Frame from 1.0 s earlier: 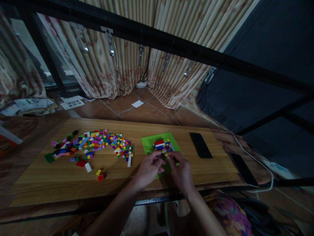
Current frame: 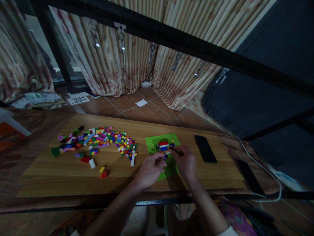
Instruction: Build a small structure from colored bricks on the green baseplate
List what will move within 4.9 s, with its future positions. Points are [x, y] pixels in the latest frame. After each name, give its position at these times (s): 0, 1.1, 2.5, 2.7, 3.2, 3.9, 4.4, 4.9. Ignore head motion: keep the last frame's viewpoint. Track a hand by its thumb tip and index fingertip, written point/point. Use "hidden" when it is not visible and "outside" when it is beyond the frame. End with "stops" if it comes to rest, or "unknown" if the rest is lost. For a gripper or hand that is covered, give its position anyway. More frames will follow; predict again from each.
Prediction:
long white brick: [133, 159] [133, 159] [155, 161] [160, 163] [166, 160] [167, 153] stops
left hand: [165, 162]/[167, 157] [165, 163]/[167, 159] [146, 149]/[148, 147] [153, 156]/[157, 153] [164, 161]/[167, 162] [164, 156]/[165, 155] stops
right hand: [174, 150]/[174, 150] [173, 148]/[171, 147] [158, 167]/[155, 166] [166, 165]/[162, 163] [174, 163]/[170, 160] [180, 160]/[176, 159] [180, 162]/[176, 160] [178, 163]/[174, 161]

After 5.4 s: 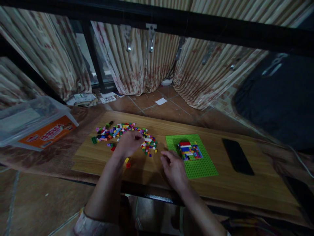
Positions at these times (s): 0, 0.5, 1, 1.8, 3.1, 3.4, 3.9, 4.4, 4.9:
long white brick: [147, 140] [142, 146] [134, 151] stops
small yellow brick: [156, 151] [156, 151] [155, 159] [191, 156] hidden hidden hidden hidden hidden
small pink brick: hidden hidden hidden hidden hidden hidden [130, 125] [144, 134] [159, 145]
left hand: [143, 139]/[144, 143] [137, 144]/[139, 147] [137, 140]/[139, 143] [148, 137]/[148, 138] [147, 138]/[147, 139] [147, 137]/[147, 138] [127, 125]/[130, 125] [128, 126]/[131, 126] [158, 142]/[158, 150]
right hand: [163, 157]/[159, 154] [160, 154]/[157, 157] [156, 162]/[154, 161] [192, 160]/[188, 157] [191, 149]/[192, 151] [192, 148]/[192, 151] [164, 157]/[161, 158] [145, 154]/[144, 151] [161, 148]/[160, 141]

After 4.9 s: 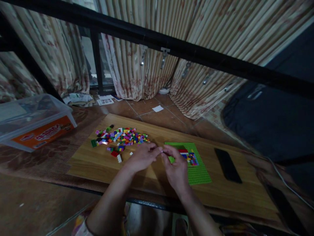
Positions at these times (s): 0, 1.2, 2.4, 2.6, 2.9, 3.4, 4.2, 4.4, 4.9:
left hand: [162, 148]/[160, 156] [178, 162]/[179, 166] [176, 163]/[178, 166] [176, 163]/[178, 166] [177, 164]/[179, 168] [177, 164]/[178, 168] [189, 170]/[188, 170] [195, 173]/[192, 171] [196, 177]/[192, 176]
right hand: [164, 154]/[162, 147] [202, 175]/[198, 171] [191, 160]/[192, 159] [191, 159]/[193, 158] [191, 159]/[194, 158] [191, 158]/[194, 159] [194, 173]/[192, 167] [192, 174]/[191, 169] [194, 178]/[192, 174]

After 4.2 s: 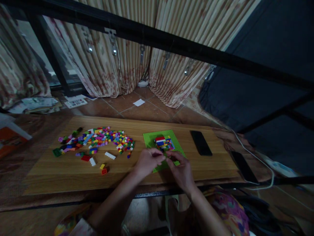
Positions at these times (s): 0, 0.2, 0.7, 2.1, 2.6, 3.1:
left hand: [164, 157]/[164, 157] [168, 158]/[166, 157] [170, 162]/[167, 162] [169, 163]/[167, 149] [168, 164]/[168, 152] [122, 130]/[123, 128]
right hand: [168, 158]/[167, 154] [166, 160]/[165, 156] [168, 163]/[165, 160] [168, 145]/[168, 144] [167, 145]/[169, 144] [161, 158]/[160, 155]

